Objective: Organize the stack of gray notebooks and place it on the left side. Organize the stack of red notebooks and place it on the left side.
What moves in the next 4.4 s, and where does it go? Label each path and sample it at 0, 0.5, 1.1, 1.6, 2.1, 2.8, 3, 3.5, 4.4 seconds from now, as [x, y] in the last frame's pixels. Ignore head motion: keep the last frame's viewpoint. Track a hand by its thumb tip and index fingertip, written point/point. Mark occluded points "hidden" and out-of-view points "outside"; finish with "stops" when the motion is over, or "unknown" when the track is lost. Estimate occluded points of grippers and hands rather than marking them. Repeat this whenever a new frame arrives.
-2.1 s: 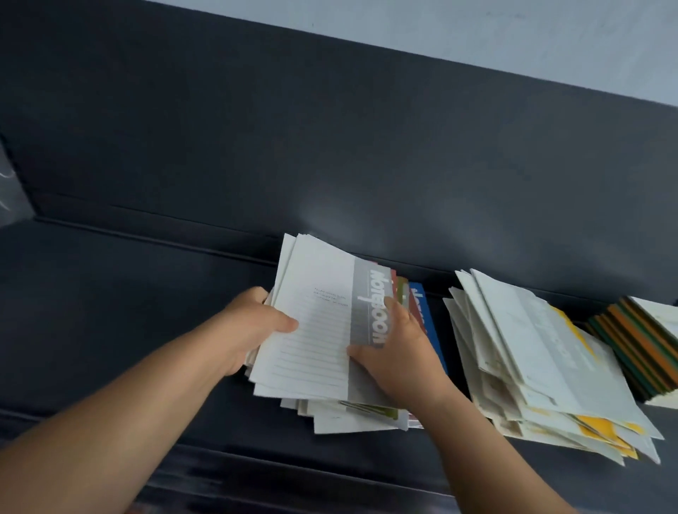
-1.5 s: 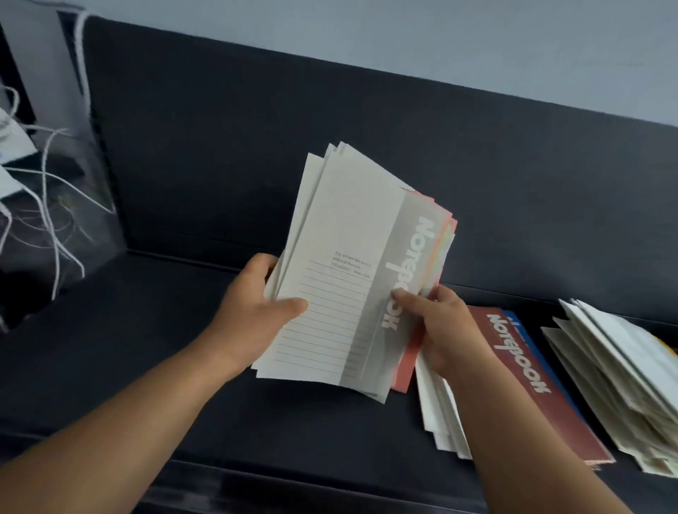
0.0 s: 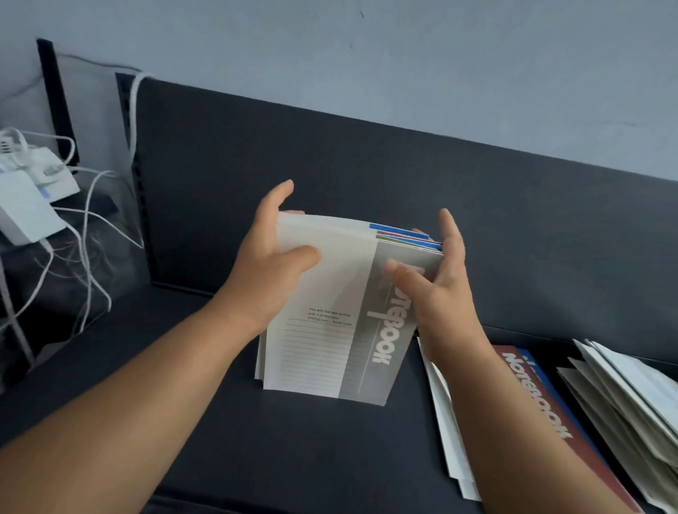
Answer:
stack of large gray notebooks: [341, 307] [346, 315] [353, 312] [353, 316] [348, 314] [334, 373] [332, 375] [344, 375] [344, 375]
stack of red notebooks: [535, 413] [535, 413] [535, 413] [535, 413] [535, 413] [535, 413] [535, 413] [535, 413] [532, 433]
left hand: [316, 249]/[297, 178] [304, 245]/[315, 204] [290, 254]/[291, 186] [294, 253]/[294, 191] [296, 270]/[308, 264] [299, 320]/[298, 331] [297, 324]/[295, 329] [399, 325]/[380, 289] [480, 404]/[450, 370]
right hand: [387, 266]/[438, 207] [394, 261]/[401, 223] [408, 265]/[415, 244] [406, 263]/[426, 231] [410, 304]/[397, 298] [387, 354]/[384, 364] [389, 358]/[387, 368] [444, 343]/[452, 325] [517, 415]/[519, 386]

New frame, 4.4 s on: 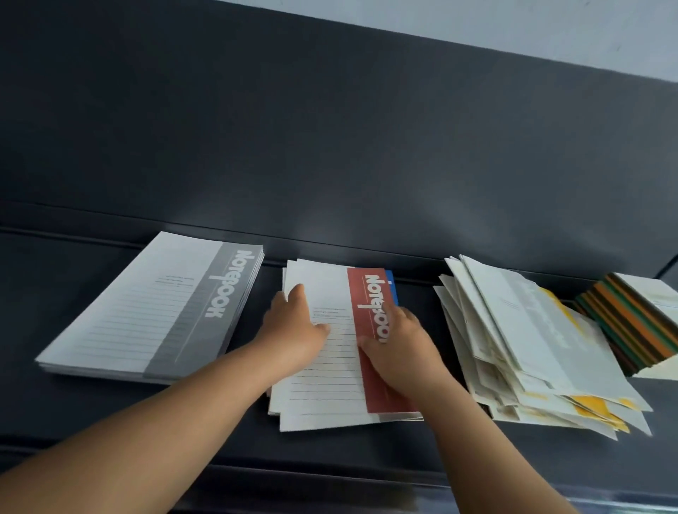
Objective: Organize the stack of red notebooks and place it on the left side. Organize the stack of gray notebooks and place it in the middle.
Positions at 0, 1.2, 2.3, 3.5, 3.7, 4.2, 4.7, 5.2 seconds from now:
stack of red notebooks: [344, 344] [358, 245] [355, 249] [203, 310] [204, 309] [194, 303] [198, 299] [180, 289]
left hand: [326, 324]/[307, 294] [293, 224]/[297, 195] [287, 233]/[298, 218] [125, 269]/[126, 273] [135, 266]/[120, 242] [89, 393]/[113, 278] [93, 385]/[114, 284] [204, 310]/[204, 234]
right hand: [361, 332]/[375, 305] [408, 232]/[428, 197] [404, 242]/[398, 232] [223, 278]/[231, 292] [211, 271]/[235, 276] [141, 407]/[204, 293] [165, 389]/[216, 292] [228, 327]/[275, 272]

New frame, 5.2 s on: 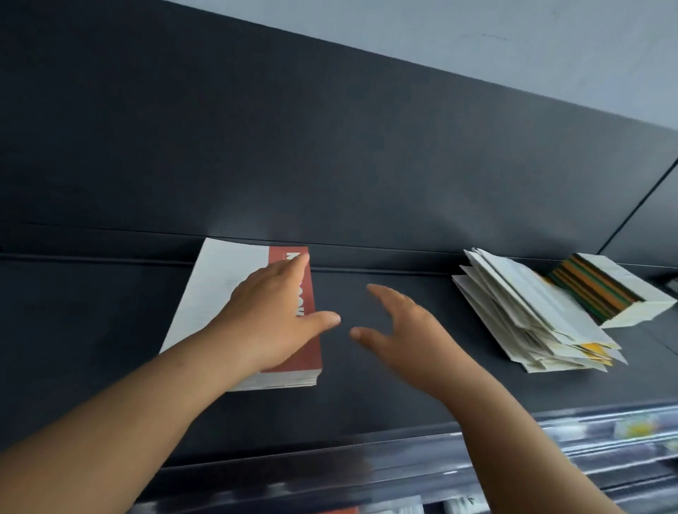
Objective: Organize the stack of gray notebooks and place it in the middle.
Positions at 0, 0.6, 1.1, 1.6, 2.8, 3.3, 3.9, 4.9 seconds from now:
stack of small gray notebooks: [540, 300] [540, 300] [505, 294] [505, 298] [420, 253] [402, 273] [417, 273] [422, 283]
single small gray notebook: hidden hidden hidden hidden hidden [566, 347] [576, 326] [576, 326]
left hand: [341, 311]/[311, 245] [555, 283]/[509, 281] [545, 286]/[533, 290] [553, 293]/[541, 282] [452, 271]/[449, 244] [423, 300]/[419, 272] [440, 304]/[417, 273] [444, 278]/[425, 226]
right hand: [350, 325]/[368, 274] [580, 291]/[578, 272] [559, 296]/[554, 276] [561, 306]/[556, 280] [508, 266]/[485, 254] [469, 285]/[467, 259] [481, 289]/[467, 250] [479, 272]/[457, 240]

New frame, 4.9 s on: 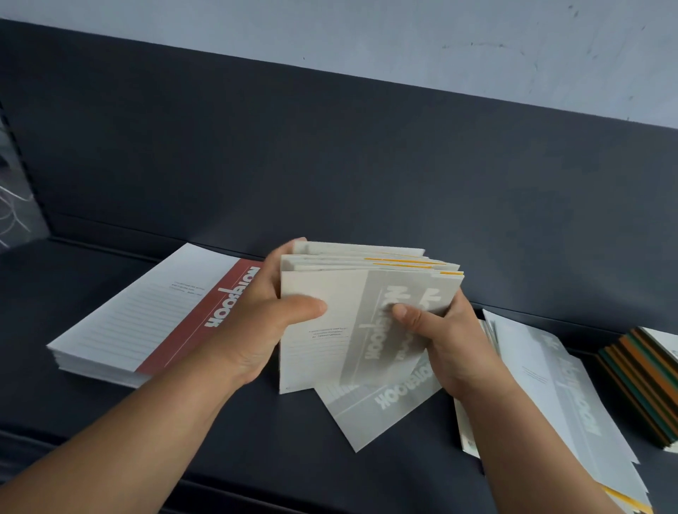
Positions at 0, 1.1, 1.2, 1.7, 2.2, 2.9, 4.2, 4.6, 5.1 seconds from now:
stack of small gray notebooks: [360, 320] [410, 296] [445, 293] [478, 294] [391, 308] [381, 317] [383, 320] [374, 318] [355, 339]
single small gray notebook: [371, 403] [371, 403] [371, 403] [375, 371] [346, 259] hidden hidden hidden hidden
left hand: [322, 311]/[325, 249] [355, 305]/[333, 253] [351, 324]/[322, 275] [332, 377]/[316, 359] [316, 301]/[331, 292] [339, 314]/[337, 263] [345, 313]/[355, 286] [343, 289]/[349, 276] [333, 302]/[325, 300]
right hand: [388, 314]/[398, 275] [429, 310]/[434, 287] [462, 302]/[463, 284] [487, 304]/[499, 291] [422, 315]/[414, 296] [407, 329]/[411, 294] [412, 335]/[407, 300] [410, 319]/[410, 299] [384, 329]/[398, 317]

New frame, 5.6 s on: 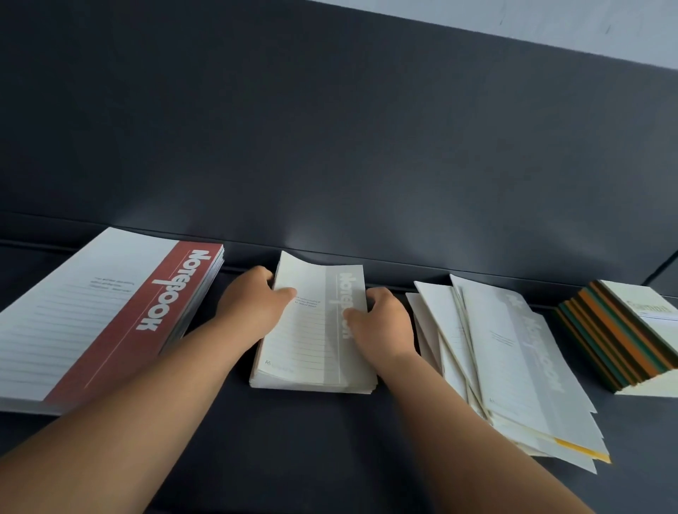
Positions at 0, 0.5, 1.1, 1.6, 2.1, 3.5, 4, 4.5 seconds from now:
stack of small gray notebooks: [316, 323] [342, 329] stops
stack of small gray notebooks: [509, 362] [509, 362] [517, 369] [511, 365] [510, 368] [551, 334] [599, 343] [605, 355]
left hand: [294, 285]/[275, 279] [369, 270]/[339, 225] [491, 336]/[432, 308] [485, 351]/[440, 314] [476, 352]/[440, 329] [513, 352]/[461, 275] [590, 353]/[524, 271] [615, 344]/[576, 284]
right hand: [349, 312]/[353, 305] [403, 296]/[407, 261] [539, 352]/[560, 329] [521, 364]/[541, 331] [532, 365]/[557, 336] [562, 353]/[565, 314] [615, 354]/[586, 293] [609, 348]/[581, 277]

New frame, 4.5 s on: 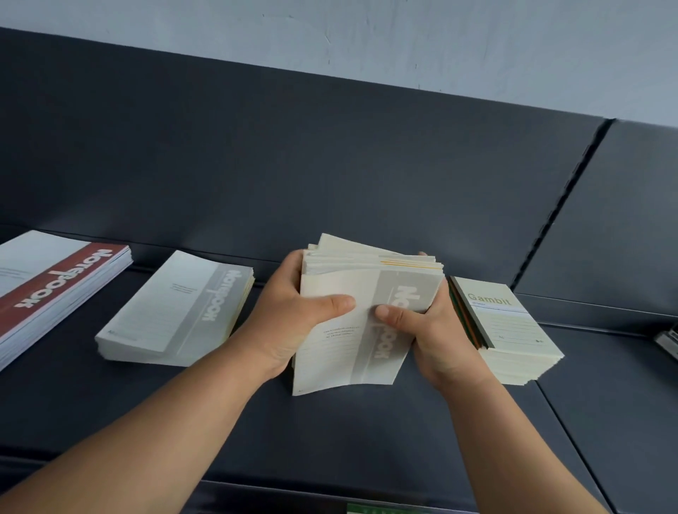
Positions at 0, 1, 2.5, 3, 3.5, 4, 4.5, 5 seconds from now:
stack of small gray notebooks: [358, 320] [349, 313] [353, 315] [349, 314] [219, 285] [176, 274] [177, 282] [177, 288]
left hand: [352, 307]/[338, 261] [318, 232]/[308, 204] [312, 310]/[319, 254] [313, 282]/[309, 243] [197, 244]/[204, 237] [164, 240]/[170, 238] [163, 249]/[167, 248] [163, 255]/[167, 258]
right hand: [371, 316]/[397, 266] [408, 240]/[411, 227] [387, 316]/[386, 281] [384, 310]/[382, 275] [274, 275]/[266, 275] [230, 270]/[233, 272] [228, 280]/[235, 281] [230, 290]/[236, 293]

